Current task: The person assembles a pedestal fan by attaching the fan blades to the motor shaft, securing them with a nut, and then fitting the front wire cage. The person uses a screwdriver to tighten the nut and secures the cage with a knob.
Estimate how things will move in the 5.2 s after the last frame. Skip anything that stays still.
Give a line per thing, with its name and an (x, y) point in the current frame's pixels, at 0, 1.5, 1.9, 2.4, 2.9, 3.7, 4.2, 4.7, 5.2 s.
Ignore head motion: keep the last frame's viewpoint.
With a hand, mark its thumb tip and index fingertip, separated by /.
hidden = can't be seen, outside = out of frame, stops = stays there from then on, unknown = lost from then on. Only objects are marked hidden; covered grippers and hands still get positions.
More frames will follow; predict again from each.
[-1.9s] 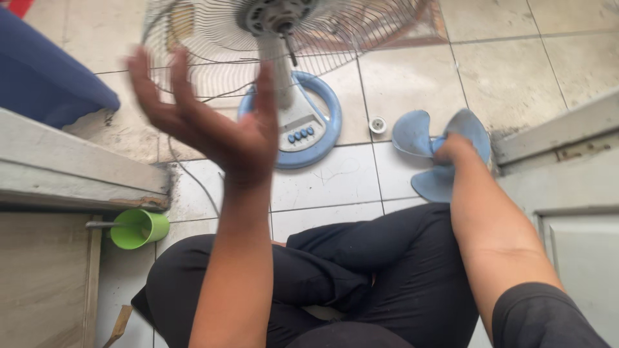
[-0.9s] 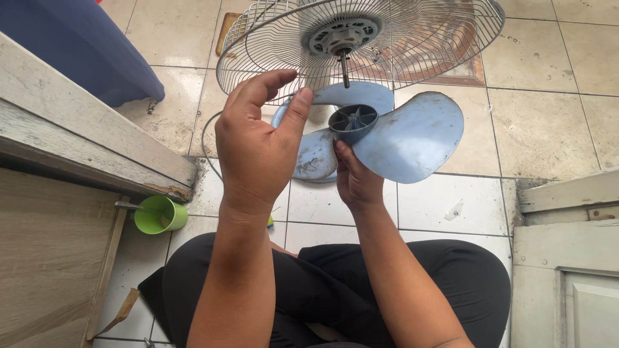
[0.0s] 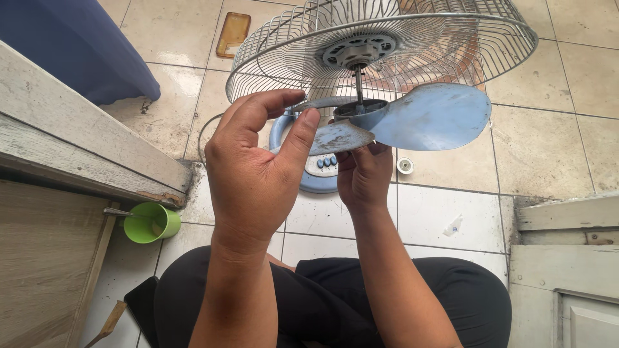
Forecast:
blue three-blade fan propeller: (362, 118) (375, 112) (378, 112) (372, 115) (400, 94) (395, 96) (371, 96) (369, 92) (369, 92)
white plastic blade nut: (404, 166) (404, 166) (404, 166) (404, 166) (404, 166) (404, 166) (404, 166) (400, 163) (394, 157)
left hand: (315, 115)/(299, 96) (439, 3)/(396, 13) outside/(386, 15) outside/(389, 11) (408, 33)/(401, 24) (470, 55)/(403, 36) (347, 137)/(331, 133) (369, 122)/(383, 128) (362, 117)/(375, 121)
right hand: (355, 136)/(362, 118) (371, 120)/(352, 123) (374, 116)/(351, 120) (355, 129)/(373, 128) (357, 116)/(366, 109) (376, 119)/(352, 123) (381, 136)/(421, 97) (404, 160)/(412, 150) (407, 178)/(412, 174)

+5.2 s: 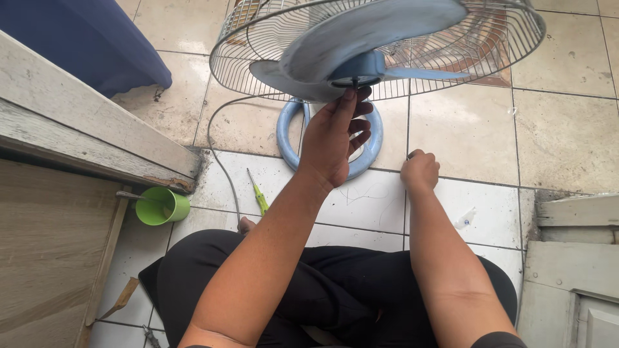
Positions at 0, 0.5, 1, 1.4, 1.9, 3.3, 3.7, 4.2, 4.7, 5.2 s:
white plastic blade nut: (385, 137) (368, 125) (348, 98) (349, 96) (347, 96) (348, 97) (347, 98) (344, 96) stops
left hand: (350, 92)/(364, 98) (346, 107)/(350, 101) (348, 112)/(354, 103) (345, 105)/(350, 98) (335, 100)/(348, 99) (353, 102)/(352, 97) (351, 103)/(351, 98) (347, 101)/(350, 97) (351, 101)/(353, 96) (346, 100)/(348, 94)
right hand: (406, 163)/(412, 159) (354, 137)/(392, 118) (346, 106)/(381, 99) (348, 111)/(374, 97) (350, 108)/(369, 99) (428, 124)/(468, 70) (391, 130)/(399, 108) (385, 126)/(395, 109) (371, 110)/(377, 80) (372, 121)/(392, 90)

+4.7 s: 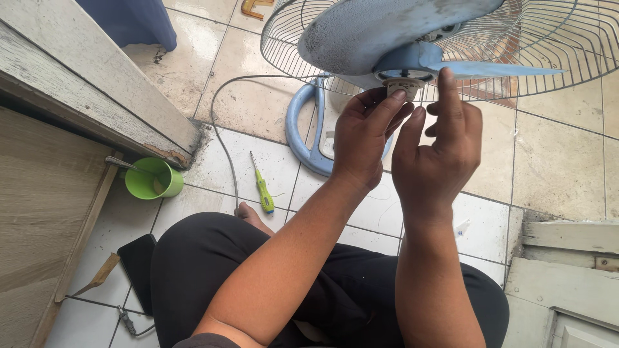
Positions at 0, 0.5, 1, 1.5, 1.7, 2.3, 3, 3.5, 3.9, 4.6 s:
blue three-blade fan propeller: (408, 60) (406, 59) (405, 59) (405, 56) (402, 58) (398, 54) (399, 58) (376, 40) (366, 35) (401, 54)
white plastic blade nut: (403, 89) (399, 86) (398, 87) (400, 85) (394, 85) (395, 82) (392, 79) (399, 59) (381, 55) (399, 71)
left hand: (399, 96)/(397, 91) (394, 94)/(391, 87) (389, 92)/(394, 89) (387, 85)/(401, 98) (397, 90)/(399, 90) (378, 80)/(404, 95) (397, 84)/(391, 84) (392, 73)/(405, 74) (380, 72)/(397, 69) (393, 78)/(402, 82)
right hand: (424, 109)/(446, 76) (415, 122)/(444, 91) (432, 104)/(444, 88) (412, 115)/(413, 89) (408, 114)/(409, 89) (397, 135)/(425, 94) (438, 123)/(472, 74) (426, 142)/(436, 115) (453, 133)/(447, 136) (447, 137)/(483, 90)

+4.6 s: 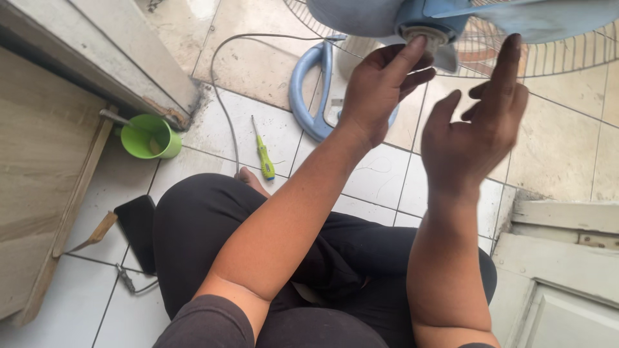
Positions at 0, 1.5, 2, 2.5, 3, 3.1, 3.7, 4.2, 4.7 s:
blue three-blade fan propeller: (432, 15) (440, 27) (454, 27) (456, 20) (436, 26) (436, 26) (456, 21) (465, 18) (463, 55)
white plastic blade nut: (424, 39) (428, 48) (432, 48) (436, 46) (431, 50) (428, 47) stops
left hand: (417, 45)/(423, 53) (426, 54)/(422, 55) (450, 49)/(423, 68) (423, 38)/(438, 60) outside (424, 4)/outside outside (419, 7)/outside (425, 44)/(416, 60)
right hand: (466, 113)/(519, 58) (435, 108)/(449, 89) (501, 49)/(503, 40) (499, 45)/(512, 36) (450, 55)/(411, 54) (448, 54)/(410, 53) (448, 45)/(417, 55) (435, 46)/(402, 54) (435, 131)/(469, 94)

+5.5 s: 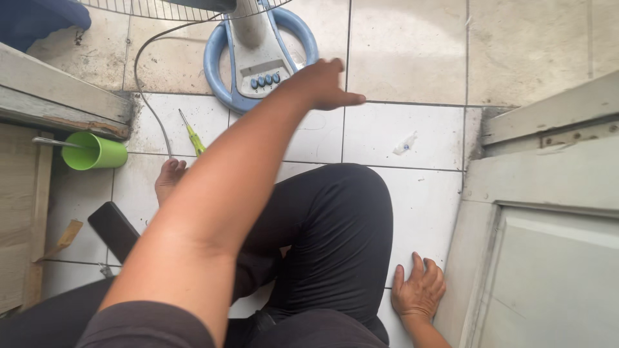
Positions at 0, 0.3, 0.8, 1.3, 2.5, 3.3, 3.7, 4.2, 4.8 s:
blue three-blade fan propeller: (208, 4) (208, 4) (208, 4) (208, 4) (208, 4) outside outside outside outside
left hand: (360, 104)/(339, 68) (369, 97)/(366, 74) (240, 157)/(239, 127) (278, 205)/(271, 181) (182, 40)/(196, 44) (175, 25)/(180, 26) (169, 22)/(173, 25) stops
right hand: (397, 268)/(417, 253) (395, 272)/(413, 258) (379, 264)/(395, 253) (363, 210)/(374, 207) (220, 20)/(202, 33) (203, 4)/(199, 27) (206, 12)/(205, 35) (195, 15)/(198, 34) (192, 15)/(204, 35)

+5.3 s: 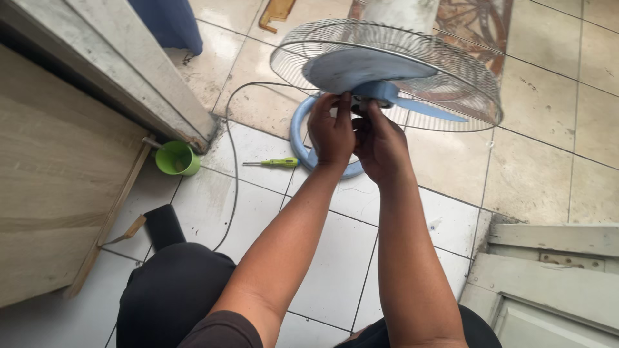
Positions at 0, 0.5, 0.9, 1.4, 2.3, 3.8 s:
blue three-blade fan propeller: (375, 92) (379, 82) (385, 84) (390, 90) (370, 88) (370, 88)
white plastic blade nut: (366, 105) (364, 99) (365, 102) (385, 105) (367, 102) (367, 102)
left hand: (347, 93)/(344, 97) (348, 92)/(340, 91) (351, 94)/(345, 94) (361, 99)/(355, 92) (327, 105)/(336, 108) (307, 107)/(324, 112)
right hand: (376, 105)/(354, 110) (379, 93)/(361, 104) (373, 95)/(363, 102) (382, 99)/(378, 116) (375, 137)/(391, 130) (377, 137)/(398, 126)

